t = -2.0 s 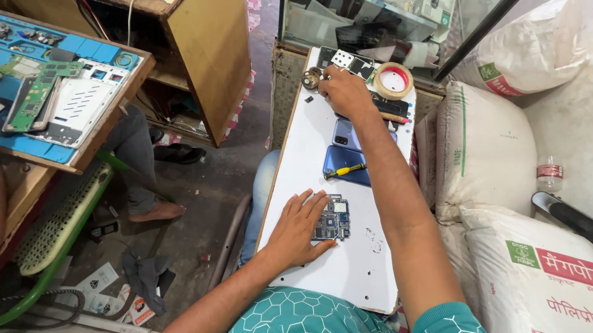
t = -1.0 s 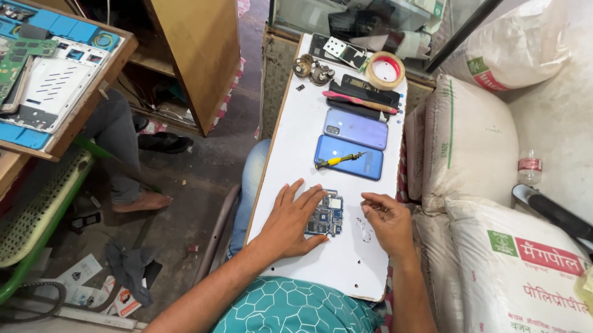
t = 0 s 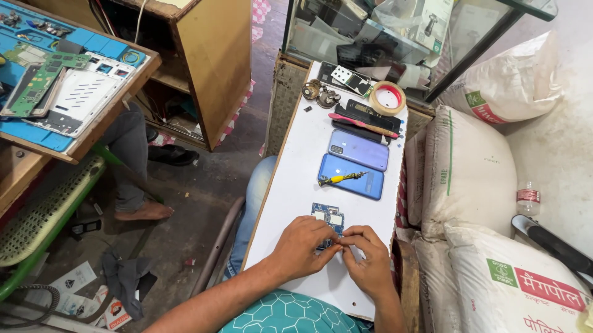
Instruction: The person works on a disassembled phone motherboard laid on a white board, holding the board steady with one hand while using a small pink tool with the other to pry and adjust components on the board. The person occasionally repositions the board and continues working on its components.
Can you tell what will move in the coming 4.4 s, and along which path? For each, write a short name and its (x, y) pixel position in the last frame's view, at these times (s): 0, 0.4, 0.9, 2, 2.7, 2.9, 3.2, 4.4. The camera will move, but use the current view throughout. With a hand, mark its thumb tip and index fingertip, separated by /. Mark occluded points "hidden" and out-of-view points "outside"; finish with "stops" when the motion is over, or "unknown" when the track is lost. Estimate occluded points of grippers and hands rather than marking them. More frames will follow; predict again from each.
small thin metal tool: (339, 240) (337, 242) (338, 244) (351, 250) (343, 249) (342, 253) stops
left hand: (339, 249)/(334, 242) (337, 253)/(332, 246) (334, 249)/(330, 240) (348, 255)/(345, 251) (347, 261)/(344, 244) (346, 266)/(342, 248) (348, 268)/(342, 252) (341, 266)/(340, 254)
right hand: (343, 248)/(340, 240) (341, 248)/(339, 239) (342, 250)/(341, 241) (352, 245)/(354, 242) (352, 254)/(348, 250) (349, 262)/(348, 256) (348, 260)/(347, 254) (345, 259)/(352, 255)

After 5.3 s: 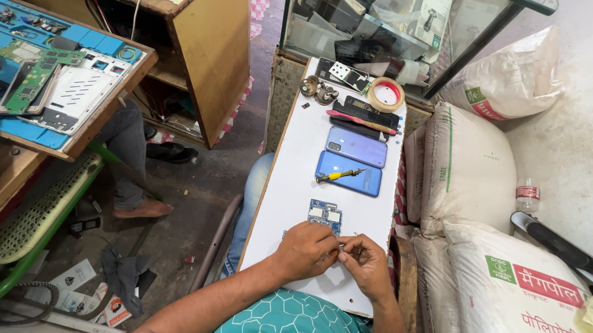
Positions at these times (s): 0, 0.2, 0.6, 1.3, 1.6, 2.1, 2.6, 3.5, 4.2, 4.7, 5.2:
blue phone motherboard: (324, 217) (324, 217) (324, 217) (336, 223) (336, 225) (331, 235) stops
small thin metal tool: (341, 247) (341, 247) (349, 246) (358, 245) (356, 246) (355, 247) (360, 243) (359, 243) (354, 245) stops
left hand: (337, 251)/(333, 248) (335, 250)/(333, 247) (319, 246)/(322, 213) (328, 257)/(325, 221) (325, 256)/(325, 222) (331, 253)/(328, 220) (334, 238)/(328, 228) (332, 241)/(332, 221) stops
right hand: (339, 255)/(344, 251) (341, 253)/(345, 244) (350, 243)/(354, 234) (349, 240)/(351, 234) (347, 242)/(350, 234) (346, 243)/(350, 235) (353, 243)/(355, 234) (352, 242)/(354, 234) (346, 245)/(348, 238) (340, 247)/(341, 241) (339, 245)/(339, 240)

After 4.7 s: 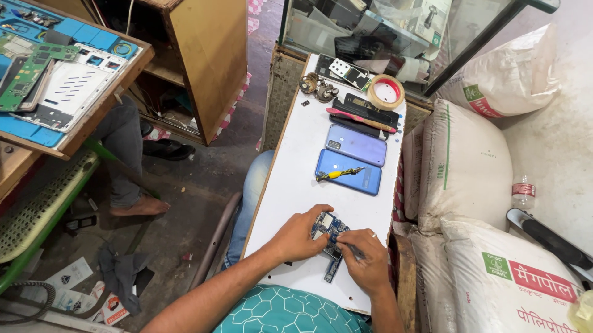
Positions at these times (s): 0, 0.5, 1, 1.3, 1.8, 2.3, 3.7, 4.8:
left hand: (326, 238)/(331, 210) (326, 236)/(331, 208) (325, 239)/(330, 209) (324, 240)/(330, 209) (325, 252)/(332, 214) (321, 259)/(326, 217) (322, 253)/(324, 218) (321, 258)/(323, 225)

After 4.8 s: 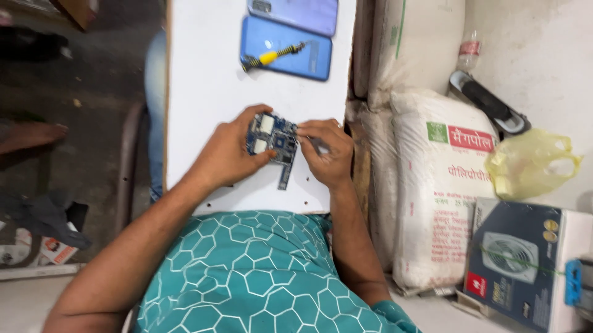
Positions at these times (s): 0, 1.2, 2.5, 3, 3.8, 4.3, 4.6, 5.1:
blue phone motherboard: (272, 139) (275, 137) (275, 143) (273, 142) (287, 138) stops
small thin metal tool: (316, 143) (310, 132) (311, 134) (314, 132) (322, 138) stops
left hand: (268, 159)/(265, 116) (274, 153)/(269, 111) (272, 142)/(264, 116) (272, 140)/(268, 117) (279, 155)/(276, 109) (281, 161)/(283, 107) stops
right hand: (301, 137)/(301, 132) (298, 133)/(296, 117) (298, 132)/(297, 118) (304, 131)/(302, 117) (307, 134)/(306, 121) stops

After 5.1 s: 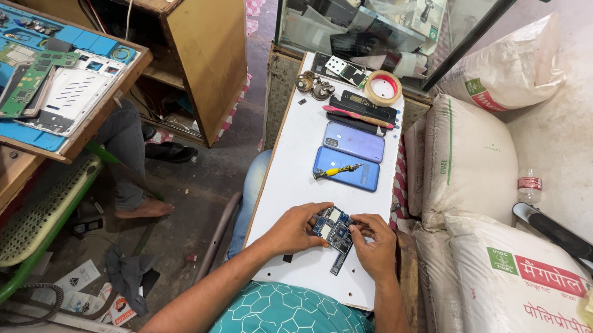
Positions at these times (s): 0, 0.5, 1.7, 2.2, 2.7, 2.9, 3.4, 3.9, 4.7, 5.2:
blue phone motherboard: (335, 229) (334, 232) (333, 230) (331, 229) (331, 229) (331, 229) (331, 231) (324, 222) (324, 221) (318, 225)
small thin metal tool: (363, 231) (363, 232) (351, 250) (349, 248) (349, 250) (350, 248) (364, 241) (361, 234) (351, 230) (349, 227)
left hand: (326, 247)/(334, 203) (326, 255)/(334, 203) (321, 254)/(331, 207) (320, 253)/(330, 206) (321, 252)/(330, 205) (320, 253)/(329, 207) (329, 238)/(314, 211) (317, 222)/(318, 199) (319, 222)/(316, 202) (317, 232)/(316, 195)
right hand: (350, 227)/(351, 216) (351, 228)/(351, 218) (337, 240)/(338, 236) (339, 234)/(338, 232) (336, 239)/(336, 237) (337, 236)/(337, 234) (351, 232)/(353, 228) (350, 231)/(352, 215) (340, 227)/(339, 212) (337, 221)/(337, 216)

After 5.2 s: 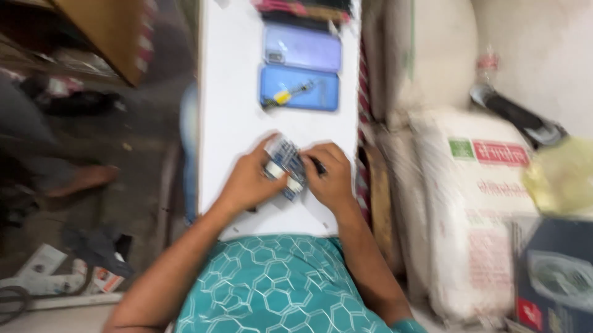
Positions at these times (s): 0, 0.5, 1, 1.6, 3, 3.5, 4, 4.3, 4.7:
left hand: (285, 175)/(277, 131) (289, 178)/(285, 140) (291, 180)/(281, 139) (292, 184)/(287, 138) (294, 183)/(288, 140) (295, 184)/(288, 139) (292, 187)/(285, 140) (292, 188)/(286, 141) (297, 188)/(295, 146)

